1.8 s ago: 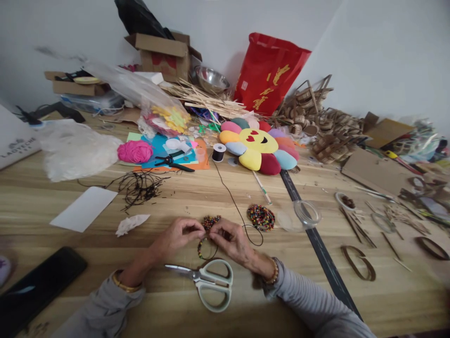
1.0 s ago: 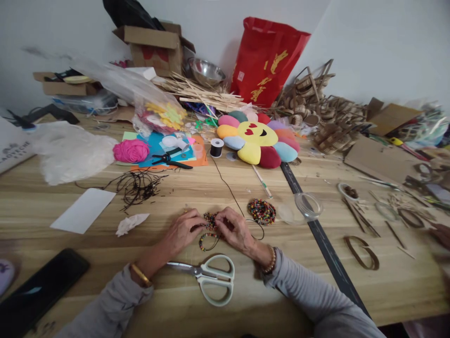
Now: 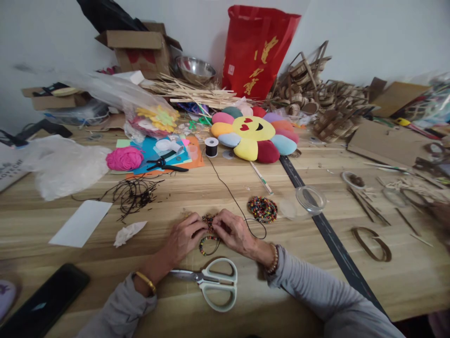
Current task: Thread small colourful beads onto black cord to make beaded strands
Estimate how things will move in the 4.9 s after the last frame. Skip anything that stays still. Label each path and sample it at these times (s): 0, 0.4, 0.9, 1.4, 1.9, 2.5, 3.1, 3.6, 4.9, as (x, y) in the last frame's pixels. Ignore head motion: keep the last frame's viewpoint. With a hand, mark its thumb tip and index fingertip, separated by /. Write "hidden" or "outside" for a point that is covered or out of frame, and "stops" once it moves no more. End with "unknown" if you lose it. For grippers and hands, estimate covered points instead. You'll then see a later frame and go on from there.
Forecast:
left hand: (206, 228)/(209, 230) (205, 227)/(207, 230) (202, 230)/(205, 228) (204, 234)/(205, 232) (205, 236)/(205, 233) (207, 239)/(204, 237) (207, 237)/(204, 240) (203, 235)/(203, 236) (195, 235)/(196, 235)
right hand: (215, 226)/(214, 228) (214, 228)/(213, 231) (213, 233)/(212, 235) (211, 234)/(211, 237) (210, 235)/(210, 238) (208, 242)/(211, 240) (208, 245)/(209, 243) (209, 239)/(206, 241) (217, 233)/(217, 236)

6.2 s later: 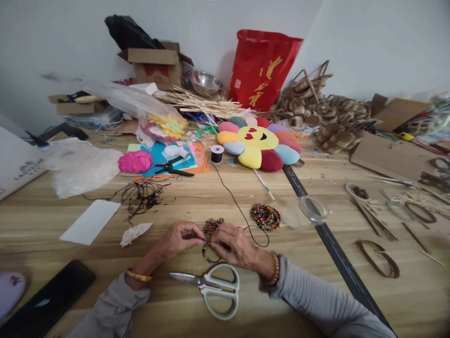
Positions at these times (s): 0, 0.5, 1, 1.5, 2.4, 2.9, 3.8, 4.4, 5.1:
left hand: (203, 243)/(202, 241) (202, 243)/(203, 242) (205, 245)/(204, 244) (208, 242)/(206, 245) (208, 230)/(211, 233) (210, 232)/(212, 236) (207, 233)/(209, 234) (209, 235)/(211, 235) (211, 236)/(208, 240)
right hand: (213, 244)/(213, 248) (213, 244)/(212, 247) (211, 244)/(211, 247) (210, 247)/(210, 245) (215, 233)/(213, 232) (215, 231)/(214, 233) (217, 235)/(215, 237) (216, 236)/(214, 238) (213, 243)/(212, 236)

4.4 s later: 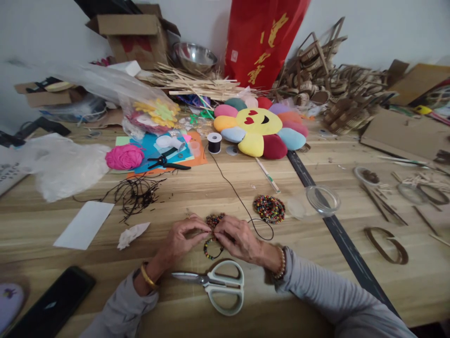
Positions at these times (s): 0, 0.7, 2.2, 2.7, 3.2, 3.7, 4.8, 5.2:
black cord strung with colourful beads: (208, 253) (208, 255) (222, 248) (222, 246) (222, 253) (222, 254) (220, 256) (214, 254)
left hand: (210, 234)/(212, 234) (211, 236)/(209, 239) (216, 244)/(218, 247) (212, 244)/(212, 250) (214, 242)/(219, 242) (217, 240)/(218, 244) (215, 239)/(218, 240) (204, 233)/(210, 232)
right hand: (217, 235)/(216, 237) (214, 243)/(213, 236) (237, 237)/(239, 240) (241, 233)/(240, 236) (225, 237)/(225, 240) (229, 235)/(228, 239) (225, 232)/(228, 236) (233, 232)/(233, 236)

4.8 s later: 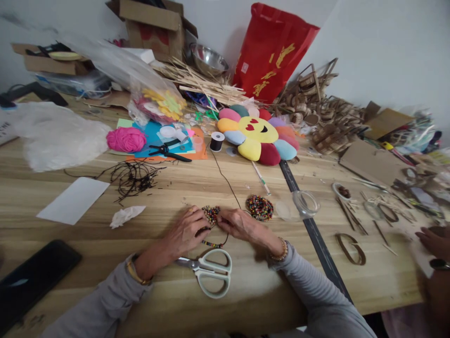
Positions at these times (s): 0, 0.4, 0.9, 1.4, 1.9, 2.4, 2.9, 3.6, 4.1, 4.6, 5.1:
left hand: (209, 228)/(211, 230) (200, 220)/(205, 221) (199, 220)/(203, 223) (208, 224)/(210, 224) (219, 232)/(216, 236) (210, 224)/(211, 224) (205, 214)/(209, 214) (211, 217)/(213, 220) (215, 217)/(215, 222) (211, 213)/(212, 216) (207, 215)/(208, 215)
right hand: (219, 222)/(221, 227) (227, 223)/(227, 226) (233, 229)/(224, 230) (222, 229)/(209, 207) (215, 235)/(202, 217) (212, 229)/(211, 228) (221, 215)/(220, 218) (220, 213)/(218, 214) (219, 214)/(218, 215) (220, 214)/(219, 216) (220, 218)/(219, 221)

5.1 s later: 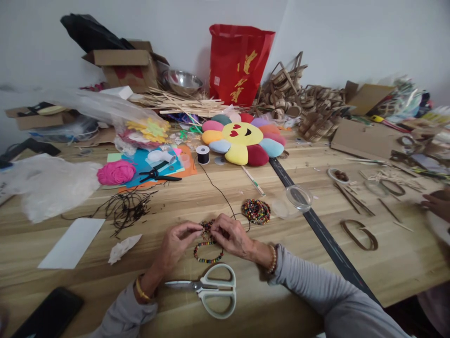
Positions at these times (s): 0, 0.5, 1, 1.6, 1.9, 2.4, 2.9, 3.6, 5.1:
right hand: (214, 232)/(213, 236) (214, 232)/(213, 236) (213, 232)/(214, 236) (214, 235)/(213, 238) (211, 239)/(210, 240) (210, 239)/(210, 241) (209, 244)/(209, 241) stops

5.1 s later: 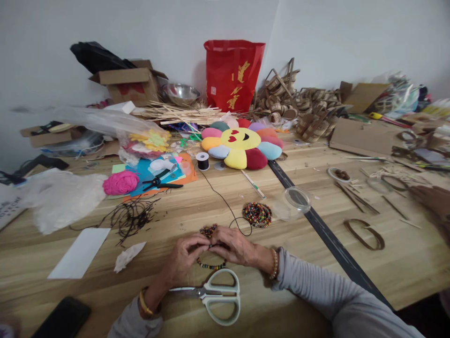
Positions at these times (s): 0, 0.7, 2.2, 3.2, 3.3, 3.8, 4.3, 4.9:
left hand: (208, 246)/(212, 248) (208, 244)/(208, 248) (204, 240)/(206, 240) (207, 243)/(208, 242) stops
right hand: (211, 251)/(212, 248) (212, 249)/(213, 247) (212, 241)/(211, 242) stops

